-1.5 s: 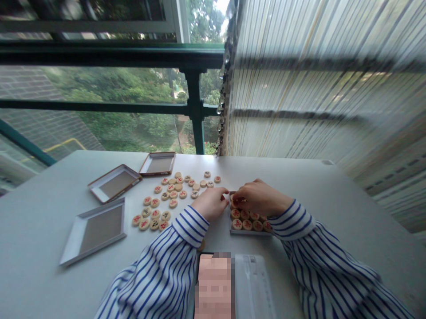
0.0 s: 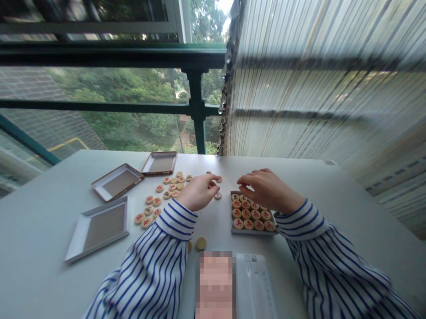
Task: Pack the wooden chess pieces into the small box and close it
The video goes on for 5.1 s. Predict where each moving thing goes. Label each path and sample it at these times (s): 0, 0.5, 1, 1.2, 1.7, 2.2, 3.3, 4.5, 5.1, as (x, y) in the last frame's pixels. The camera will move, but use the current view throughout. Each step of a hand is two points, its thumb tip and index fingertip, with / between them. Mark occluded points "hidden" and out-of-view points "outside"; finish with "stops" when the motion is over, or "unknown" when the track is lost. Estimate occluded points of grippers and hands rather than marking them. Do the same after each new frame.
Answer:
round wooden chess piece: (149, 200) (149, 200) (149, 200) (149, 200) (149, 200) (148, 199) (149, 198) (172, 187) (209, 180)
left hand: (220, 187)/(221, 180) (195, 167)/(195, 162) (173, 172)/(172, 171) (156, 176)/(157, 175) (140, 189)/(142, 185) (148, 198)/(152, 190) (151, 197)/(156, 193) (177, 191)/(177, 175) (213, 185)/(214, 170)
right hand: (242, 187)/(239, 186) (241, 180)/(238, 179) (238, 183)/(235, 182) (236, 184)/(233, 185) (225, 192)/(221, 191) (190, 193)/(189, 195) (178, 195)/(178, 197) (215, 191)/(210, 187) (237, 185)/(232, 183)

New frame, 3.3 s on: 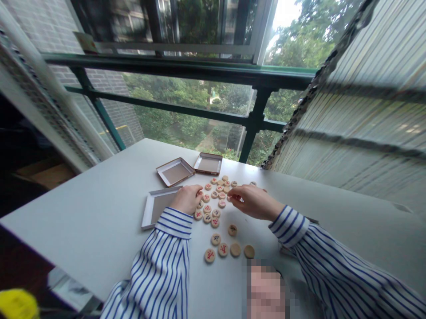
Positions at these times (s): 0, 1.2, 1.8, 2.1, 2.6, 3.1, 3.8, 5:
round wooden chess piece: (200, 193) (234, 191) (275, 194) (289, 195) (297, 199) stops
left hand: (202, 193)/(205, 191) (238, 195)/(238, 181) (277, 200)/(279, 185) (290, 201)/(293, 185) (299, 205)/(302, 191) (295, 195)/(293, 189) (298, 197)/(295, 194) (296, 197)/(294, 196)
right hand: (232, 199)/(230, 200) (275, 205)/(267, 200) (300, 206)/(290, 202) (303, 204)/(293, 203) (305, 202)/(296, 200) stops

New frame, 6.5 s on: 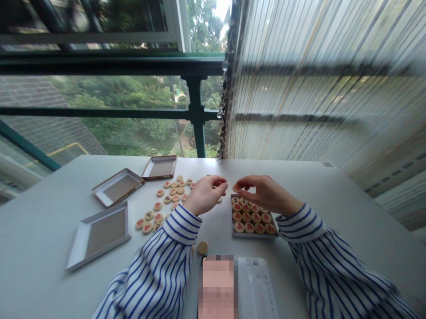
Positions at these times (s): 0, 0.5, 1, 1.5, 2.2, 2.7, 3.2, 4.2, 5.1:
round wooden chess piece: (236, 188) (237, 197) stops
left hand: (228, 185)/(229, 184) (227, 194)/(228, 190) (229, 198)/(230, 194) (227, 199)/(231, 195) (228, 200)/(232, 196) (227, 199)/(231, 195) (227, 199)/(231, 196) (203, 175)/(204, 171) (181, 169)/(181, 165)
right hand: (238, 192)/(235, 188) (239, 198)/(238, 197) (240, 199)/(237, 198) (238, 199)/(238, 200) (240, 199)/(237, 199) (240, 199)/(237, 199) (240, 198)/(237, 198) (252, 176)/(246, 173) (248, 178)/(243, 175)

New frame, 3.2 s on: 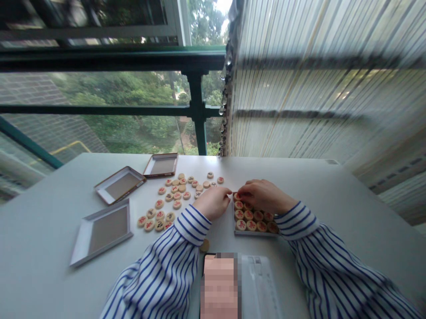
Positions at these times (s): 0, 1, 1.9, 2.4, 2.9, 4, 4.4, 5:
round wooden chess piece: (195, 183) (195, 183) (195, 183) (195, 183) (195, 183) (195, 177) (205, 175) (220, 183)
left hand: (229, 197)/(233, 194) (205, 173)/(205, 168) (182, 167)/(182, 162) (182, 176)/(182, 169) (180, 178)/(183, 172) (187, 172)/(189, 169) (202, 172)/(206, 173) (222, 182)/(224, 184)
right hand: (241, 196)/(239, 196) (255, 174)/(248, 170) (251, 176)/(245, 173) (240, 173)/(236, 172) (203, 178)/(205, 178) (196, 178)/(199, 175) (206, 178)/(210, 175) (221, 189)/(222, 184)

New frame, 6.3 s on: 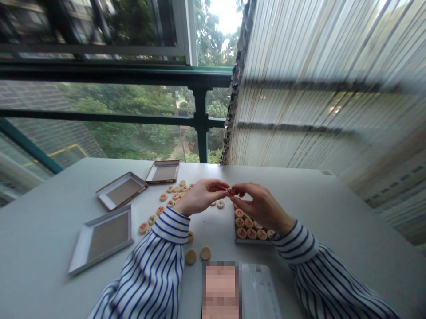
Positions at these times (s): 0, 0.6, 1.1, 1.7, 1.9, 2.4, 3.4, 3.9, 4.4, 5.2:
round wooden chess piece: (230, 191) (231, 192) (231, 192) (235, 193) (240, 194) (249, 201) (247, 204) stops
left hand: (230, 194)/(233, 191) (230, 193)/(232, 188) (231, 194)/(234, 192) (234, 195)/(238, 191) (233, 196)/(234, 190) (232, 201)/(233, 197) (233, 204)/(238, 202) stops
right hand: (234, 199)/(231, 192) (234, 199)/(231, 192) (234, 200)/(231, 194) (236, 201)/(234, 195) (242, 199)/(240, 194) (250, 203)/(250, 202) (251, 206)/(251, 207) stops

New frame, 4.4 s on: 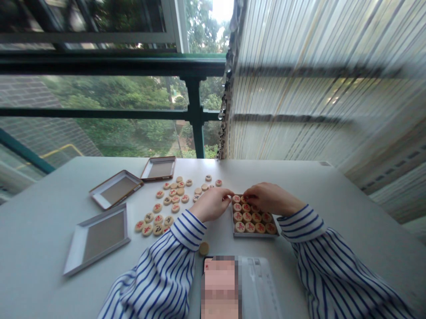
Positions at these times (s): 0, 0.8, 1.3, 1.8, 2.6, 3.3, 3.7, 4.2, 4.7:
left hand: (230, 198)/(236, 196) (230, 200)/(236, 197) (229, 202)/(237, 196) (229, 201)/(237, 196) (229, 201)/(237, 195) (228, 200)/(235, 194) (229, 200)/(235, 195) (227, 194)/(230, 188) (210, 176)/(210, 180)
right hand: (249, 199)/(246, 201) (249, 198)/(246, 201) (250, 198)/(246, 200) (249, 200)/(242, 201) (248, 200)/(241, 200) (251, 199)/(244, 199) (250, 199)/(244, 199) (253, 192)/(247, 189) (251, 189)/(246, 187)

